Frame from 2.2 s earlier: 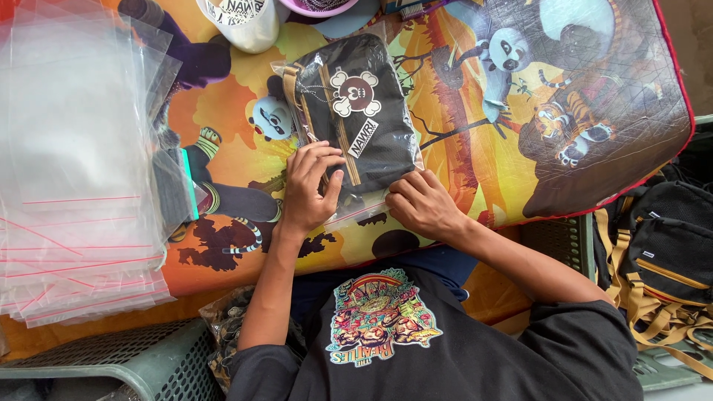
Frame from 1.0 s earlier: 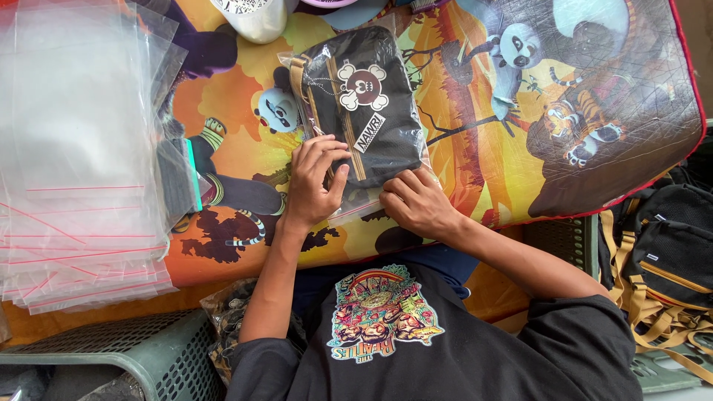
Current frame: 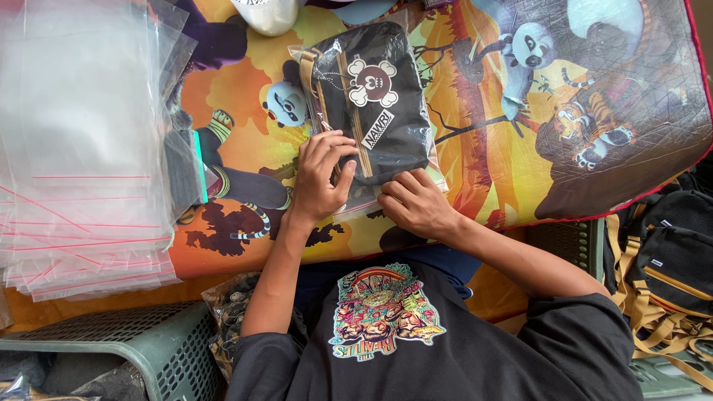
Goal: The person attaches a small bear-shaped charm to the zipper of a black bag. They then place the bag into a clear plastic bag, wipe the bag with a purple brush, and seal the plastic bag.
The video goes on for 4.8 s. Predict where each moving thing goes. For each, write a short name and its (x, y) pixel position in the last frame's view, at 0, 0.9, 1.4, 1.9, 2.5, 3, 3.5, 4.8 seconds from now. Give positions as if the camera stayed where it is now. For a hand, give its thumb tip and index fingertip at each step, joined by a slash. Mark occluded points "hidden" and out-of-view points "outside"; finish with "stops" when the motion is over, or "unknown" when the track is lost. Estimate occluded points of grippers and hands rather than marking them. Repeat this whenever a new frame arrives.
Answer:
black bag in clear plastic sleeve: (368, 109) (367, 109) (367, 109) (367, 112) (365, 114) (365, 115) (366, 115) (357, 131)
left hand: (354, 160)/(358, 153) (354, 159)/(357, 154) (354, 160)/(357, 154) (354, 161)/(357, 154) (353, 162)/(355, 156) (353, 162)/(356, 155) (353, 162)/(356, 154) (389, 197)/(382, 155)
right hand: (381, 198)/(383, 198) (375, 201)/(376, 198) (372, 201)/(371, 199) (365, 203)/(368, 203) (360, 204)/(363, 204) (356, 205)/(360, 207) (358, 205)/(357, 208) (366, 64)/(370, 27)

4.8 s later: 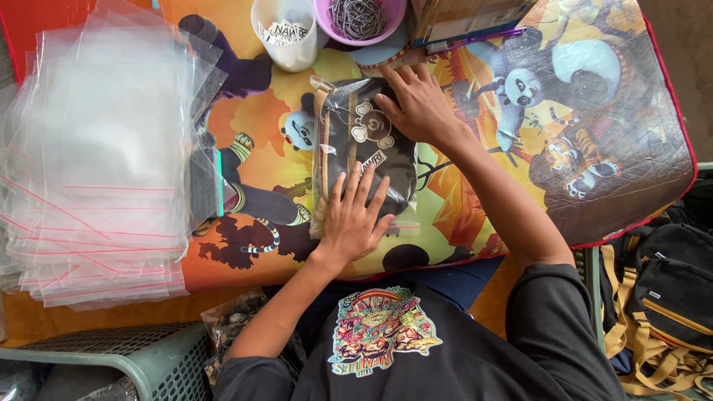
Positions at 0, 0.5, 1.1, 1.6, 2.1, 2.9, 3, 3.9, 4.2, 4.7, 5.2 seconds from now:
black bag in clear plastic sleeve: (367, 154) (418, 158) (417, 169) (391, 174) (389, 169) (388, 176) (387, 174) (400, 185) stops
left hand: (394, 215)/(389, 176) (414, 211)/(421, 177) (431, 206)/(433, 191) (408, 167)/(420, 129) (397, 170)/(412, 135) (396, 174)/(411, 138) (397, 175)/(408, 143) (382, 210)/(388, 193) stops
right hand: (376, 97)/(381, 66) (464, 118)/(482, 114) (449, 164)/(431, 139) (388, 192)/(411, 141) (379, 201)/(405, 146) (378, 204)/(403, 152) (381, 203)/(402, 153) (339, 150)/(344, 146) (342, 149)/(350, 149) (346, 151)/(357, 152) (350, 160)/(362, 157)

